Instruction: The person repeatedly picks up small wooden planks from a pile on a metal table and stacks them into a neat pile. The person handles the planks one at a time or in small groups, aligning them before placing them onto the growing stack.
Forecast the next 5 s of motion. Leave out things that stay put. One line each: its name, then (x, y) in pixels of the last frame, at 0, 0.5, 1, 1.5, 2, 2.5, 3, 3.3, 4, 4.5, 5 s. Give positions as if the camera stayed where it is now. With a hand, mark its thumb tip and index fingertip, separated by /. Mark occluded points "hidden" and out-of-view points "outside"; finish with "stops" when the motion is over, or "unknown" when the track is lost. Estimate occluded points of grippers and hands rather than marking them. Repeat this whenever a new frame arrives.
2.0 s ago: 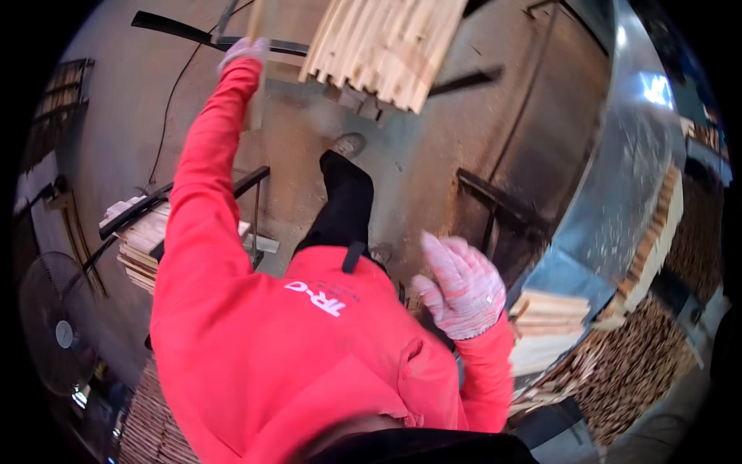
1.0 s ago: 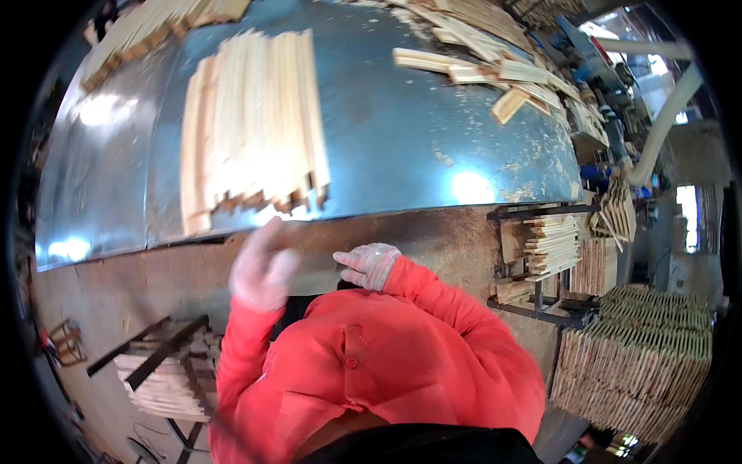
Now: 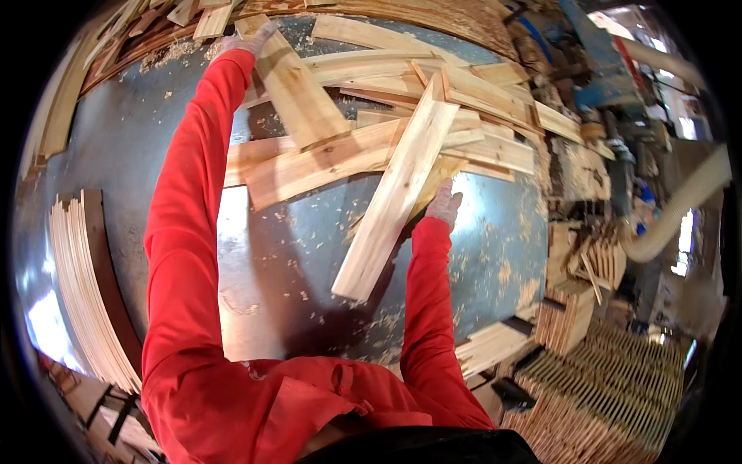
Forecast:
bundle of wooden planks: (292, 84) (383, 163) (282, 255) (269, 315) (252, 288) (184, 322) (163, 289) (159, 286) (202, 284) (208, 284) (204, 276)
pale wooden plank: (397, 191) (434, 189) (371, 235) (280, 271) hidden hidden hidden hidden hidden hidden hidden
pale wooden plank: hidden hidden hidden (311, 219) (308, 206) (278, 236) (226, 12) hidden hidden hidden hidden
knotty wooden plank: hidden hidden hidden hidden (243, 286) (243, 286) (243, 286) (226, 226) hidden hidden hidden
pale wooden plank: hidden hidden hidden (356, 238) (356, 238) (356, 238) (356, 238) (356, 238) (382, 232) hidden hidden
pale wooden plank: hidden hidden (380, 93) (380, 93) (380, 93) (380, 93) (380, 93) (380, 93) (380, 93) (380, 93) (329, 129)
left hand: (277, 26)/(228, 39) (378, 173)/(341, 154) (263, 240)/(251, 237) (246, 282)/(254, 272) (261, 280)/(249, 276) (188, 301)/(179, 302) (192, 307)/(166, 298) (191, 313)/(170, 305) (216, 289)/(184, 278) (245, 310)/(190, 294) (242, 313)/(188, 298)
right hand: (452, 177)/(462, 192) (445, 145)/(456, 147) (405, 206)/(437, 180) (283, 315)/(309, 257) (327, 276)/(363, 232) (313, 320)/(324, 278) (183, 30)/outside (258, 240)/(285, 190) (367, 254)/(403, 221) (223, 257)/(237, 221) (330, 158)/(323, 154)

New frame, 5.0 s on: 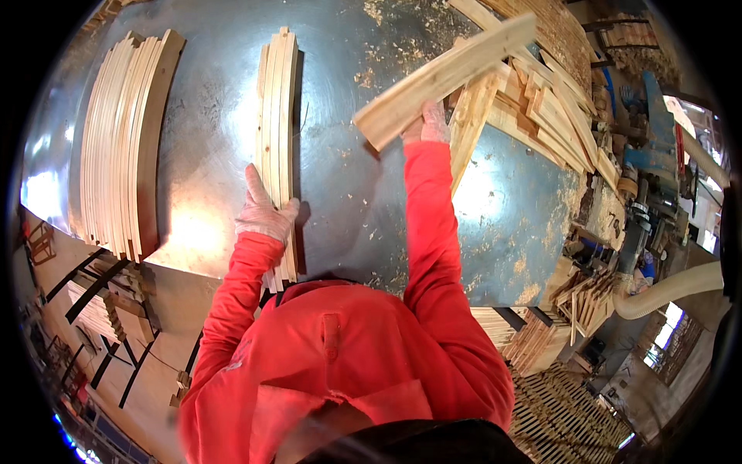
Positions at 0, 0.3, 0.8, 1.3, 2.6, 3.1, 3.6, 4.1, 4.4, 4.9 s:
bundle of wooden planks: (276, 151) (276, 153) (267, 158) (247, 154) (255, 138) (255, 138) (255, 138) (253, 146) (254, 171) (249, 159)
pale wooden plank: (446, 79) (440, 113) (421, 138) (408, 144) (490, 378) (467, 356) (467, 343) hidden hidden hidden
left hand: (292, 203)/(243, 169) (288, 198)/(243, 163) (277, 199)/(233, 163) (253, 193)/(211, 168) (414, 238)/(428, 209) (377, 218)/(381, 196) (368, 240)/(372, 218) (261, 209)/(224, 188) (224, 215)/(191, 202) (253, 228)/(211, 197)
right hand: (437, 100)/(430, 95) (459, 140)/(418, 126) (414, 185)/(444, 171) (420, 183)/(440, 161) (453, 385)/(450, 383) (441, 356)/(437, 356) (444, 340)/(442, 338) (464, 271)/(482, 251) (297, 172)/(333, 146) (311, 187)/(341, 159)

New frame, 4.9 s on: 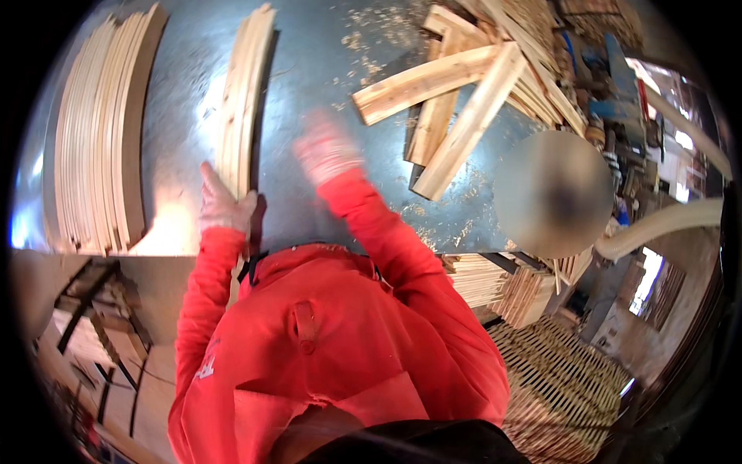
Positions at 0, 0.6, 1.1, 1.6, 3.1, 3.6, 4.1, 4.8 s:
bundle of wooden planks: (241, 122) (203, 158) stops
pale wooden plank: (470, 119) (366, 116) (245, 167) stops
bundle of wooden planks: hidden hidden (311, 48) (329, 97) (318, 96) (303, 108) (308, 110) (300, 121)
knotty wooden plank: (427, 84) (427, 84) (403, 77) (342, 104) hidden hidden hidden hidden
pale wooden plank: hidden hidden hidden hidden (454, 197) (455, 200) (381, 115) hidden
small bunch of wooden planks: hidden hidden hidden hidden (498, 70) (498, 70) (498, 70) (430, 87)
left hand: (249, 193)/(201, 167) (348, 166)/(343, 155) (351, 160)/(335, 144) (342, 140)/(336, 139) (330, 130)/(294, 131) (307, 140)/(267, 127) (321, 169)/(263, 146) (313, 180)/(263, 154)
right hand: (309, 142)/(335, 114) (397, 159)/(406, 129) (423, 94)/(410, 46) (417, 15)/(434, 7) (359, 134)/(365, 124) (422, 225)/(420, 184) (394, 53)/(394, 60) (433, 98)/(420, 65)

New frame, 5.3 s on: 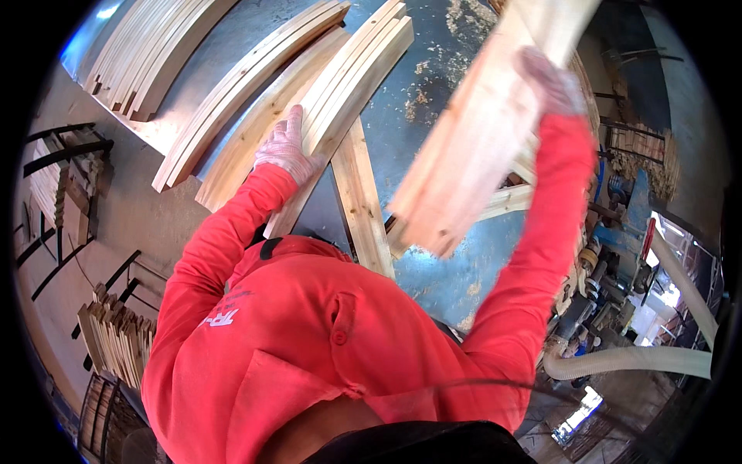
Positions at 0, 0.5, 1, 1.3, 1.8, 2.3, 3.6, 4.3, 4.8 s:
bundle of wooden planks: (241, 88) (241, 88) (241, 88) (241, 88) (241, 88) (241, 88) outside (288, 63) (221, 25)
pale wooden plank: (264, 118) (264, 118) (264, 118) (264, 118) (264, 118) (282, 98) hidden hidden hidden
bundle of wooden planks: (339, 99) (349, 113) (345, 105) (346, 110) (347, 108) (343, 125) hidden hidden hidden
knotty wooden plank: (362, 203) (362, 203) (362, 203) (357, 190) (425, 180) hidden hidden hidden hidden
small bunch of wooden planks: (487, 122) (374, 112) (389, 141) hidden hidden hidden hidden hidden hidden
left hand: (321, 155)/(295, 108) (344, 174)/(308, 112) (332, 161)/(299, 103) (332, 165)/(307, 108) (319, 183)/(305, 125) (247, 147)/(252, 109) unknown
right hand: (518, 54)/(508, 46) (373, 108)/(383, 97) (371, 118)/(387, 115) (342, 213)/(373, 175) (415, 192)/(422, 179) (355, 125)/(388, 116) outside (323, 61)/(315, 57) (223, 49)/(271, 29)

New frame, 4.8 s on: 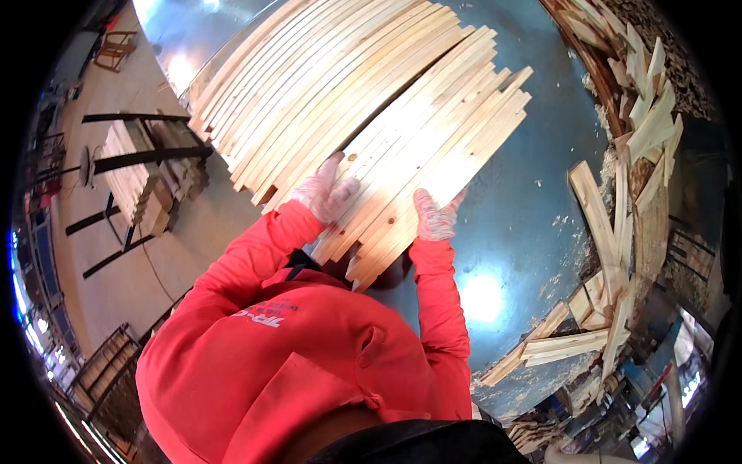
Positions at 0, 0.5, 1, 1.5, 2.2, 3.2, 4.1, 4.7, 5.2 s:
large stack of wooden planks: (307, 87) (199, 12) outside stops
bundle of wooden planks: (417, 151) (257, 42) (243, 7) hidden hidden hidden hidden hidden hidden
bundle of wooden planks: hidden hidden hidden (609, 159) (565, 149) (447, 229) (462, 245) (441, 239) (453, 238)
pale wooden plank: hidden hidden hidden hidden (578, 256) (502, 251) hidden hidden hidden
pale wooden plank: hidden hidden hidden (563, 341) (521, 320) (507, 301) (502, 286) hidden hidden
left hand: (356, 181)/(341, 150) (187, 57)/(178, 70) (212, 49)/(205, 27) (566, 143)/(580, 116) (551, 162)/(567, 127) (466, 216)/(457, 205) (475, 239)/(467, 227) (453, 231)/(451, 226) (447, 231)/(455, 217)
right hand: (419, 188)/(465, 177) (248, 79)/(296, 44) (303, 70)/(313, 45) (536, 350)/(538, 375) (534, 330)/(546, 337) (474, 290)/(505, 286) (458, 310)/(470, 310) (470, 337)/(501, 336) (466, 279)/(488, 256)

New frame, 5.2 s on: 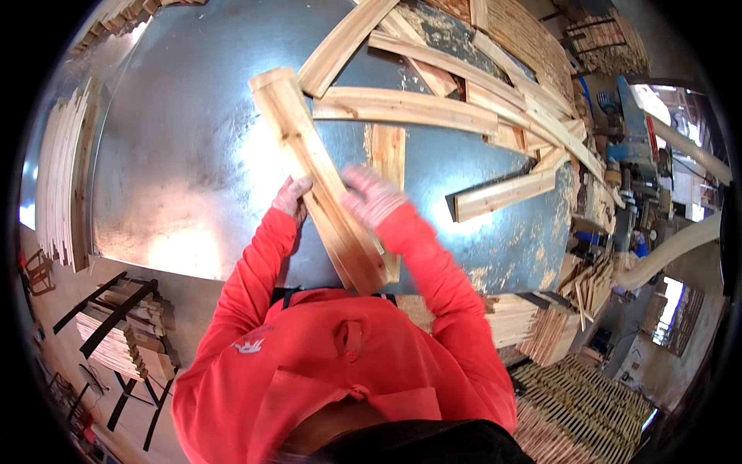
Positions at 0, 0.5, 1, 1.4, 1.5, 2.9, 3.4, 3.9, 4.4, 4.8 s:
bundle of wooden planks: (319, 180) (300, 177) (256, 176) (246, 160) (246, 156) (183, 142) (194, 149) (185, 143) (170, 150) (172, 150)
knotty wooden plank: (406, 108) (406, 108) (406, 108) (406, 108) hidden hidden (349, 144) (204, 116) hidden hidden
pinkish wooden plank: (452, 67) (391, 39) (350, 84) (209, 130) (219, 132) hidden hidden hidden hidden hidden
pale wooden plank: (345, 41) (345, 41) (345, 41) (345, 41) (240, 28) (264, 125) (339, 74) (339, 74) (274, 37) hidden
left hand: (305, 178)/(310, 165) (304, 188)/(306, 181) (254, 174)/(256, 169) (263, 179)/(239, 174) (260, 182)/(237, 174) (192, 175)/(160, 155) (203, 194)/(163, 168) (209, 204)/(165, 179) (185, 215)/(146, 191) (187, 214)/(143, 192)
right hand: (345, 197)/(351, 166) (425, 79)/(441, 54) (394, 145)/(395, 143) (244, 158)/(262, 150) (233, 74)/(256, 44) (249, 127)/(246, 128) (375, 180)/(399, 136) (202, 142)/(218, 138) (319, 71)/(329, 52) (203, 221)/(209, 198)

